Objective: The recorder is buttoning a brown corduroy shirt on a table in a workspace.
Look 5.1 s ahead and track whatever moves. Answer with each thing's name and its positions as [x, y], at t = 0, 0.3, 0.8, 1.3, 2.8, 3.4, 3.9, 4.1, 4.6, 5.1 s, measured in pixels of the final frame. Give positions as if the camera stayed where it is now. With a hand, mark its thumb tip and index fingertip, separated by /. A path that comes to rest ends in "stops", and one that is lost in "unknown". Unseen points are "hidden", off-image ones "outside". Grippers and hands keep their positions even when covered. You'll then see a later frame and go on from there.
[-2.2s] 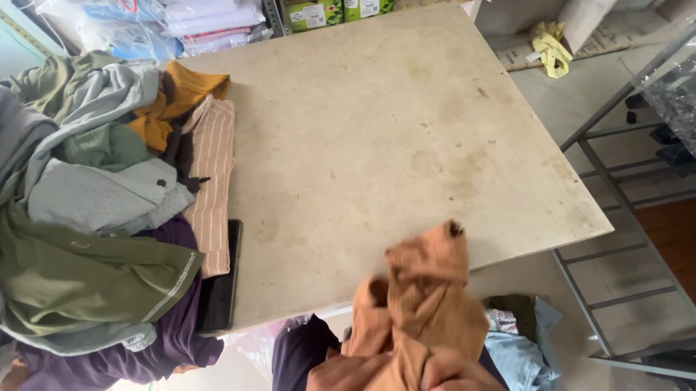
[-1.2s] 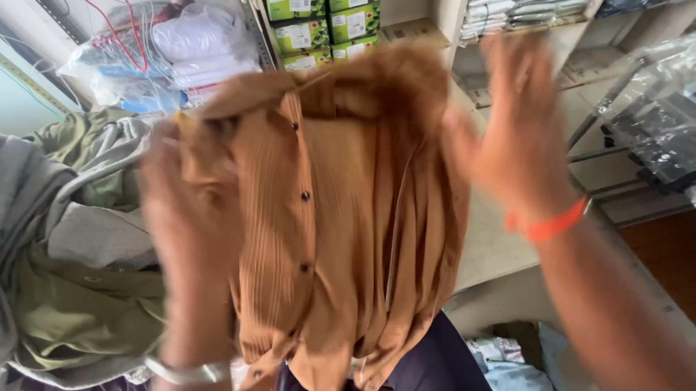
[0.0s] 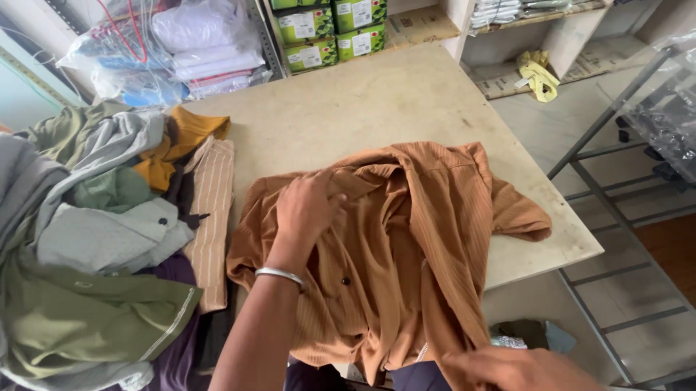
brown corduroy shirt: [375, 255] [371, 240] [353, 226] [340, 229] [358, 246] [358, 243] [343, 238] [339, 232] [349, 233] [345, 233]
left hand: [346, 197]/[326, 159] [311, 137]/[309, 134] [263, 142]/[263, 141] [295, 143]/[283, 119] [306, 147]/[309, 146] [324, 153]/[326, 151] [317, 162]/[312, 173] [326, 188]/[325, 190] [322, 202]/[322, 201] [324, 195]/[322, 198]
right hand: [474, 387]/[456, 364] [455, 273]/[477, 255] [405, 109]/[398, 107] [377, 176]/[349, 120] [451, 294]/[451, 263] [376, 282]/[403, 292] [341, 183]/[350, 195] [337, 183]/[370, 194] [334, 194]/[362, 205] [348, 195]/[360, 208]

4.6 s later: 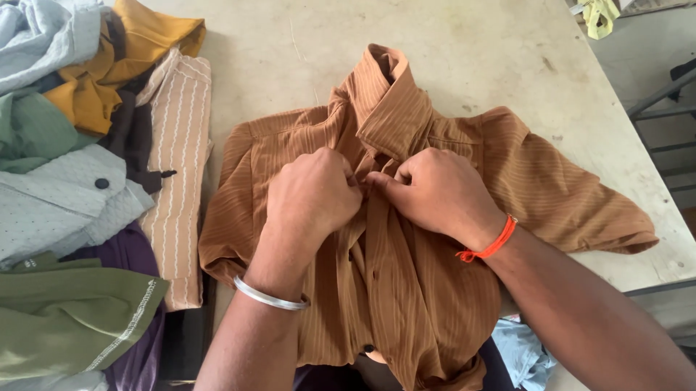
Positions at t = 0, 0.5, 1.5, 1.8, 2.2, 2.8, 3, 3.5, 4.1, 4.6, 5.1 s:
brown corduroy shirt: [386, 239] [381, 239] [373, 227] [371, 229] [370, 231] [371, 228] [371, 229] [369, 230] [368, 232] [371, 230] [370, 225]
left hand: [350, 189]/[349, 183] [355, 180]/[350, 182] [363, 168]/[361, 178] [355, 174]/[350, 179] [340, 179]/[341, 188] [352, 174]/[345, 183] [354, 174]/[347, 188] [357, 179]/[352, 189] [372, 166]/[363, 178] [364, 161]/[356, 171] [368, 168]/[363, 180]
right hand: [370, 181]/[407, 199] [390, 184]/[404, 202] [384, 171]/[379, 174] [383, 170]/[376, 172] [382, 174]/[382, 178] [380, 173]/[379, 176] [381, 174]/[380, 177] [379, 172]/[380, 178] [370, 170]/[380, 163] [375, 171]/[375, 158] [389, 165]/[385, 150]

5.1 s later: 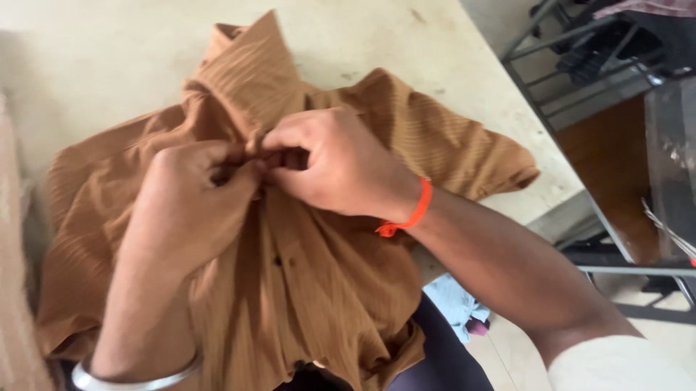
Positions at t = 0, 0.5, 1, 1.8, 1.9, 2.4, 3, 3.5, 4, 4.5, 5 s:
brown corduroy shirt: [272, 239] [282, 232] [287, 232] [288, 233] [287, 232] [291, 239] [291, 237] [286, 225] [283, 230] [280, 234] [295, 221]
left hand: [255, 174]/[255, 187] [249, 164]/[255, 160] [253, 167]/[259, 171] [246, 170]/[260, 165] [251, 167]/[259, 171] [263, 170]/[275, 170] [255, 162]/[271, 155] [247, 137]/[250, 141] [249, 140]/[263, 152] [243, 134]/[259, 144] [255, 149]/[232, 158]
right hand: [274, 169]/[264, 152] [269, 168]/[265, 153] [269, 170]/[270, 151] [276, 166]/[273, 149] [278, 164]/[275, 148] [278, 170]/[273, 155] [278, 153]/[268, 143] [273, 136]/[266, 134] [274, 135]/[265, 128] [265, 128]/[261, 139] [292, 133]/[288, 123]

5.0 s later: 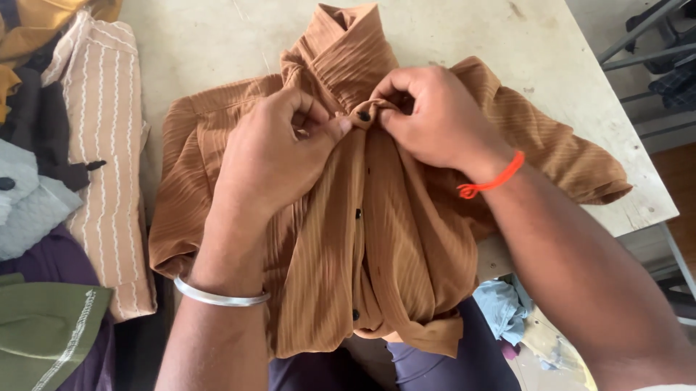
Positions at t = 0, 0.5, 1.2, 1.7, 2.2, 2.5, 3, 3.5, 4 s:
brown corduroy shirt: [364, 195] [358, 177] [326, 175] [339, 172] [359, 184] [360, 182] [366, 191] [371, 180] [373, 180]
left hand: [346, 121]/[322, 127] [312, 89]/[300, 46] [257, 33]/outside [293, 147]/[289, 124] [323, 146]/[315, 134] [343, 140]/[338, 130] [346, 155]/[344, 131] [332, 151]/[352, 105] [350, 149]/[358, 123]
right hand: [377, 114]/[373, 105] [336, 87]/[352, 37] [390, 28]/[414, 31] [398, 79]/[420, 43] [361, 125]/[388, 123] [385, 125]/[386, 122] [385, 130]/[398, 120] [410, 113]/[415, 112] [392, 111]/[403, 115]

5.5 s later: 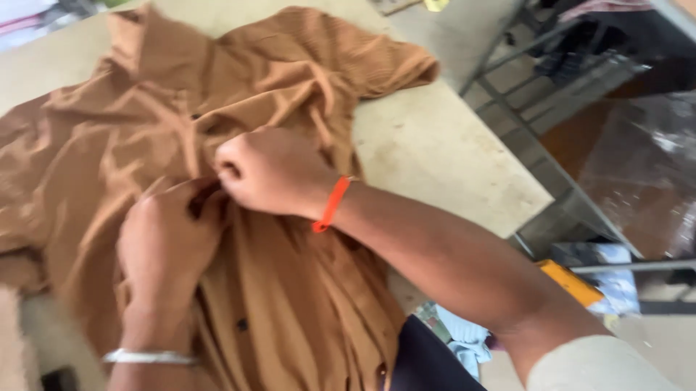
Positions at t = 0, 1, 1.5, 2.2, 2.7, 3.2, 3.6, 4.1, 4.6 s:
brown corduroy shirt: [256, 234] [235, 241] [225, 245] [233, 243] [224, 245] [236, 242] [241, 247] stops
left hand: [214, 196]/[209, 179] [180, 185]/[183, 179] [178, 187]/[183, 178] [224, 210]/[177, 203] [206, 230]/[198, 215] [225, 249]/[220, 215] [230, 239]/[221, 212] [211, 230]/[213, 220] [211, 230]/[214, 215]
right hand: [224, 171]/[233, 176] [205, 178]/[201, 168] [218, 173]/[207, 163] [269, 220]/[267, 164] [251, 196]/[238, 172] [301, 245]/[238, 208] [285, 268]/[251, 193] [208, 202]/[220, 195] [227, 200]/[240, 193]

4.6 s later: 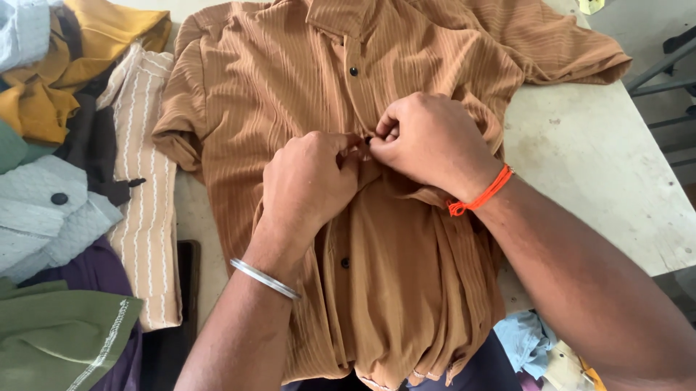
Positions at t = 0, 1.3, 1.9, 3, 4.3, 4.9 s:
left hand: [352, 161]/[355, 149] [363, 136]/[366, 125] [363, 138]/[364, 131] [364, 132]/[367, 122] [355, 131]/[360, 122] [353, 123]/[355, 106]
right hand: [373, 139]/[384, 137] [383, 127]/[380, 124] [384, 123]/[376, 118] [380, 124]/[379, 124] [380, 133]/[373, 125] [371, 129]/[364, 114]

